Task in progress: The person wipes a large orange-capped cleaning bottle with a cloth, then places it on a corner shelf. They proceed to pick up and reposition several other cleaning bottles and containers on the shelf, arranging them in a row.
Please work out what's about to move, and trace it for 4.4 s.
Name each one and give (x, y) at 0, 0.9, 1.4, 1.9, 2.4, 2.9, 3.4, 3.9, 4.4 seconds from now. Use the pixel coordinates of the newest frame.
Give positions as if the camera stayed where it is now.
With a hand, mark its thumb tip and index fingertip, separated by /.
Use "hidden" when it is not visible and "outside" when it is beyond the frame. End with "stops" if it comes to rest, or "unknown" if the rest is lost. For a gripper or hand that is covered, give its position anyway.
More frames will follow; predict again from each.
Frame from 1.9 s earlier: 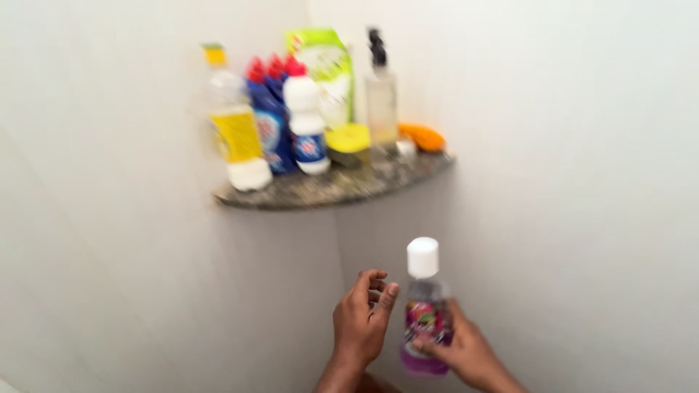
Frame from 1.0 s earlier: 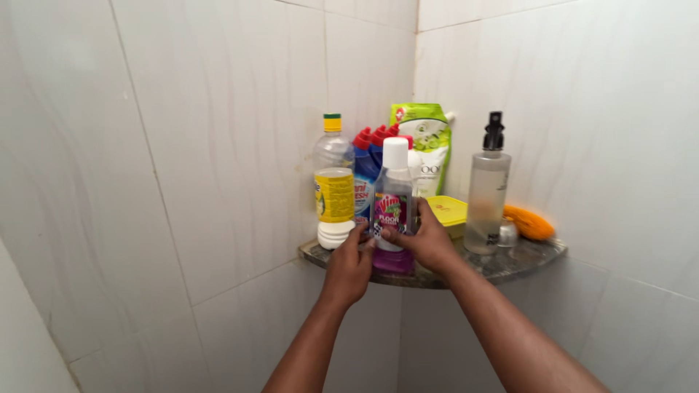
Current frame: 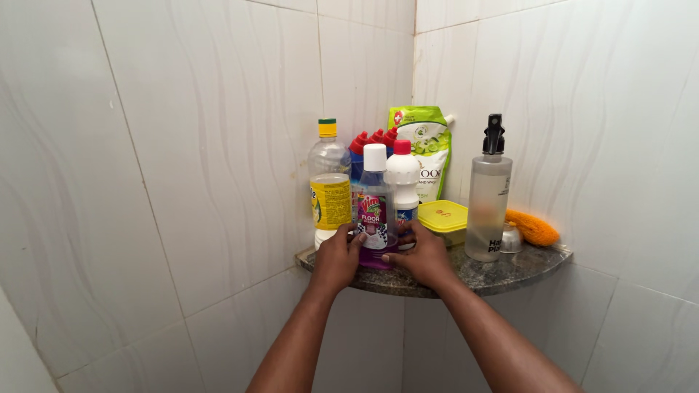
purple Vim floor cleaner bottle: (375, 212) (377, 198) stops
clear spray bottle with black trigger: (488, 195) (488, 195) (488, 195) (487, 189) (492, 187) (491, 192) (478, 177) stops
left hand: (362, 235)/(355, 225) (360, 235)/(351, 227) (373, 239)/(364, 236) (448, 247)/(441, 238) (465, 236)/(458, 227) (461, 231)/(456, 218) (467, 231)/(460, 221) outside/(631, 379) outside
right hand: (385, 259)/(401, 232) (403, 242)/(424, 216) (411, 243)/(425, 218) (472, 236)/(502, 217) (469, 233)/(511, 210) (478, 238)/(517, 206) (501, 246)/(543, 223) outside outside

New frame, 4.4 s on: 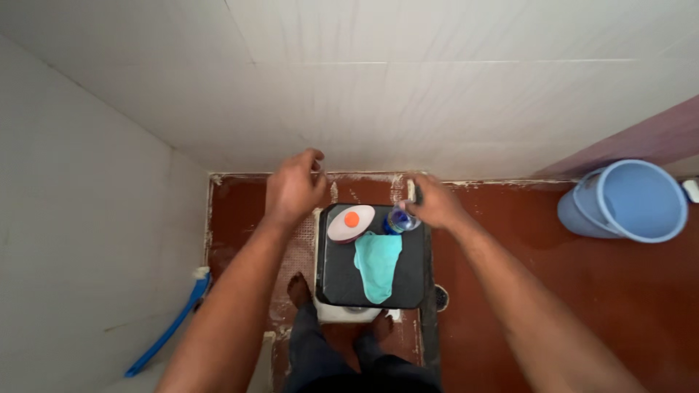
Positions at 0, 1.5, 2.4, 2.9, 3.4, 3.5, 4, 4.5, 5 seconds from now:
Kinley soda bottle with blue liquid: (399, 222) (331, 59) hidden hidden hidden hidden hidden hidden hidden
left hand: (323, 173)/(319, 157) (358, 138)/outside unknown
right hand: (402, 205)/(409, 174) outside unknown

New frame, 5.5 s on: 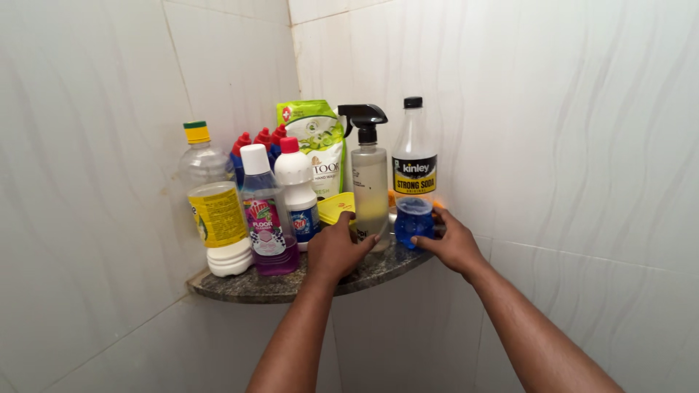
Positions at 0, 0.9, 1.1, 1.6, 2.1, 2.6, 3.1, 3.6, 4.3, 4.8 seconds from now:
left hand: (377, 239)/(352, 215) (345, 235)/(328, 214) (344, 236)/(328, 223) (333, 228)/(321, 217) (286, 233)/(248, 203) (287, 229)/(237, 203) (240, 240)/(195, 222) (233, 243)/(179, 219) (226, 197)/(163, 159) (313, 167)/(288, 131)
right hand: (413, 241)/(435, 208) (398, 228)/(397, 204) (375, 241)/(356, 226) (358, 237)/(345, 220) (297, 233)/(314, 182) (298, 227)/(316, 185) (253, 243)/(285, 190) (260, 249)/(284, 200) (292, 180)/(306, 143) (403, 150)/(443, 102)

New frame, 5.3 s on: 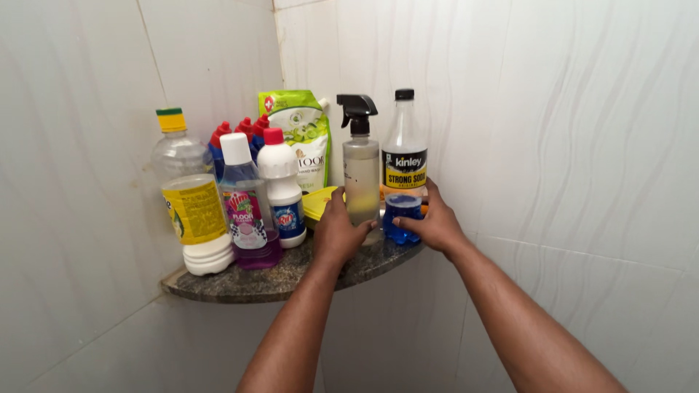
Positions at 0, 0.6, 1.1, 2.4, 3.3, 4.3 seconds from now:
clear spray bottle with black trigger: (362, 175) (355, 195) stops
Kinley soda bottle with blue liquid: (404, 172) (381, 157) stops
large orange-capped Mr Muscle bottle: hidden outside outside (453, 369) (284, 175) (270, 184)
left hand: (374, 223)/(341, 186) (421, 308)/(406, 288) outside (453, 370)/(422, 288) (264, 156)/(235, 122) (218, 222)/(183, 145)
right hand: (396, 222)/(427, 175) (471, 299)/(480, 279) outside outside/(463, 353) (286, 184)/(313, 142) (302, 223)/(293, 147)

